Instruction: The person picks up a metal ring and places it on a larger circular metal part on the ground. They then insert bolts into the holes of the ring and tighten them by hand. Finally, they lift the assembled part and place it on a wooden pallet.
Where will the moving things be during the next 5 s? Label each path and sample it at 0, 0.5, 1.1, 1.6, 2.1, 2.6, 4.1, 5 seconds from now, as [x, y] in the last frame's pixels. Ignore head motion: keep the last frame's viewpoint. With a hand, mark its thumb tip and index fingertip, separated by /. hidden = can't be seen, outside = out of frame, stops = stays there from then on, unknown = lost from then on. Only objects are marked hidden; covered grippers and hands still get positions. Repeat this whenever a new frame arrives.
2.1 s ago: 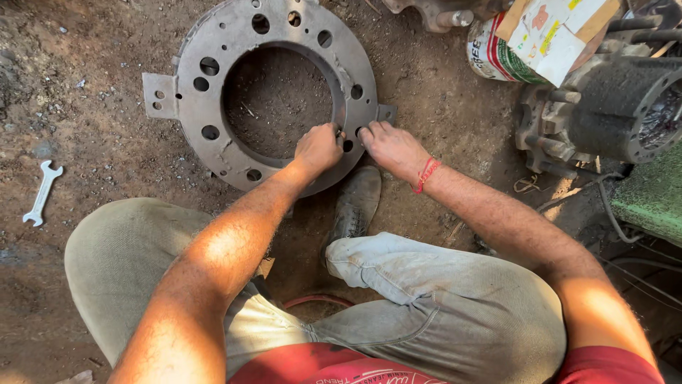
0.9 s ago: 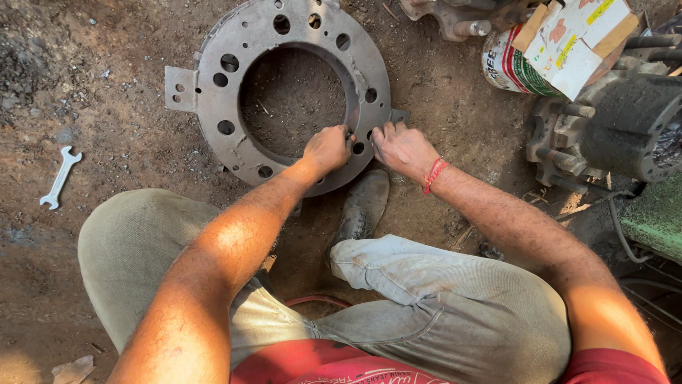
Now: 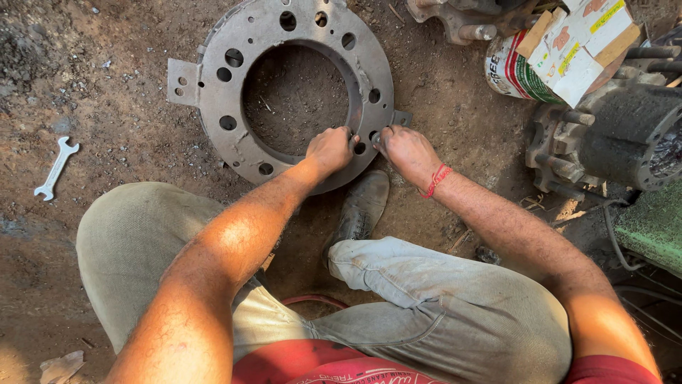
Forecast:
right hand: [377, 147]/[389, 141] [370, 140]/[388, 140] [369, 142]/[387, 142] [375, 146]/[383, 134] [371, 140]/[386, 138] [368, 142]/[382, 143] [370, 145]/[374, 136] [364, 139]/[379, 145]

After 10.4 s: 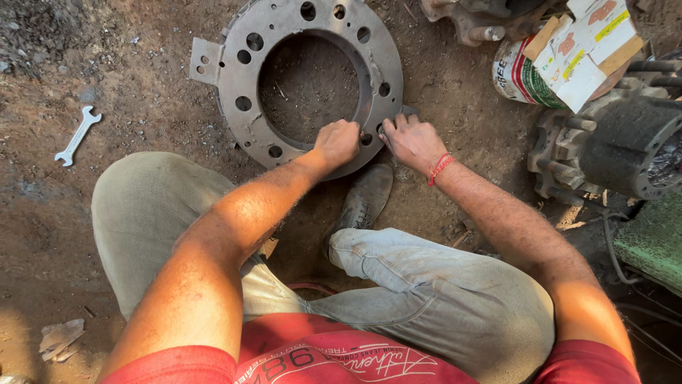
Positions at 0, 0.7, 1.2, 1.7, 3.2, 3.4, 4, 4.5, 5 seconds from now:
flat metal ring with holes and four tabs: [310, 85] [310, 85] [310, 85] [310, 85] [321, 77] stops
steel hex bolt: hidden hidden hidden [350, 85] [243, 144] [242, 146] [253, 142] [239, 151] [239, 152]
left hand: [359, 135]/[353, 138] [365, 112]/[357, 120] [359, 76]/[372, 87] [350, 66]/[360, 93] [193, 54]/[186, 40] [208, 66]/[205, 54] [205, 68]/[202, 55] [207, 60]/[205, 49] [209, 59]/[206, 52]
right hand: [380, 137]/[390, 125] [380, 123]/[396, 125] [353, 126]/[369, 94] [352, 90]/[355, 85] [253, 147]/[244, 137] [257, 148]/[245, 140] [261, 135]/[259, 126] [261, 158]/[240, 152] [261, 161]/[245, 154]

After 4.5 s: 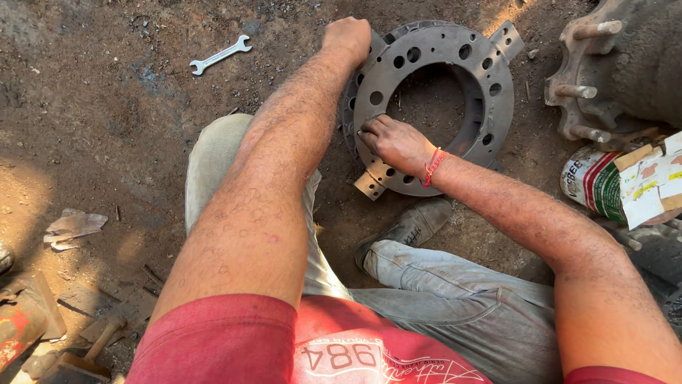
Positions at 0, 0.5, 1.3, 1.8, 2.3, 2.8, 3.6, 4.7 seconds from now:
right hand: [377, 146]/[362, 133] [376, 149]/[363, 137] [370, 143]/[365, 135] [362, 132]/[366, 129] [359, 134]/[365, 132] [363, 139]/[362, 127] [358, 136]/[363, 136] [354, 139]/[361, 129]

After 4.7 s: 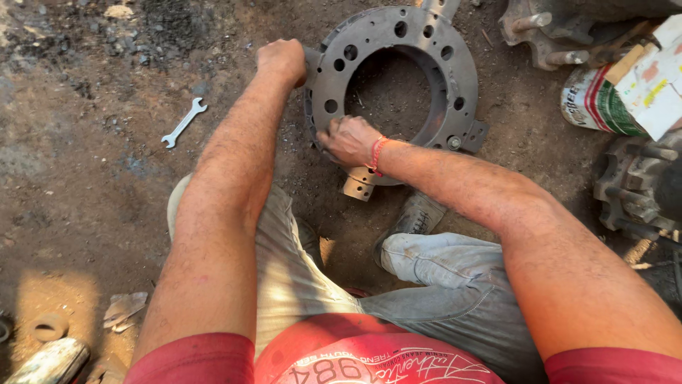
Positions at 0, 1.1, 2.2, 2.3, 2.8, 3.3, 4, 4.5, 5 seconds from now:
steel hex bolt: hidden hidden hidden hidden [395, 27] [408, 14] hidden hidden hidden
left hand: [291, 73]/[290, 62] [289, 72]/[289, 64] [333, 85]/[338, 88] [337, 66]/[343, 65] [370, 34]/[363, 17] [344, 78]/[324, 32] [348, 80]/[328, 36] [345, 78]/[325, 32] [345, 77]/[322, 42]
right hand: [327, 151]/[331, 139] [328, 144]/[332, 139] [322, 145]/[344, 143] [330, 126]/[351, 117] [401, 35]/[407, 22] [412, 17]/[414, 7] [408, 25]/[402, 18] [406, 24]/[405, 18] [402, 21]/[405, 18]

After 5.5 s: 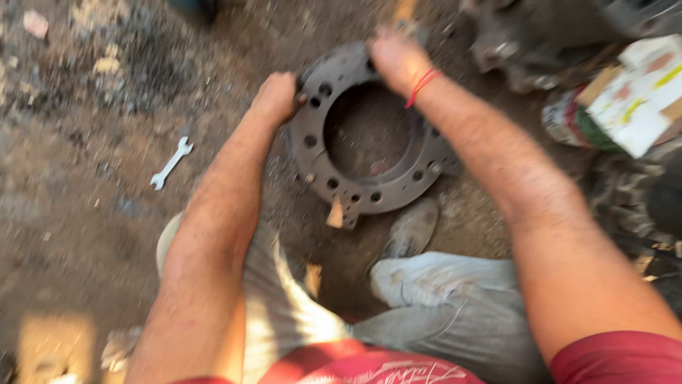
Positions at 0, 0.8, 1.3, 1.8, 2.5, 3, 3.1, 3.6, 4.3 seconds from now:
left hand: [306, 100]/[295, 89] [300, 102]/[295, 90] [299, 98]/[298, 84] [325, 114]/[302, 69] [328, 119]/[304, 71] stops
right hand: [383, 57]/[378, 53] [375, 57]/[376, 52] [377, 60]/[375, 56] [376, 54]/[375, 54] [377, 56]/[377, 54] [362, 54]/[375, 45] [359, 51]/[374, 45] [367, 54]/[373, 44] [366, 61]/[376, 44]

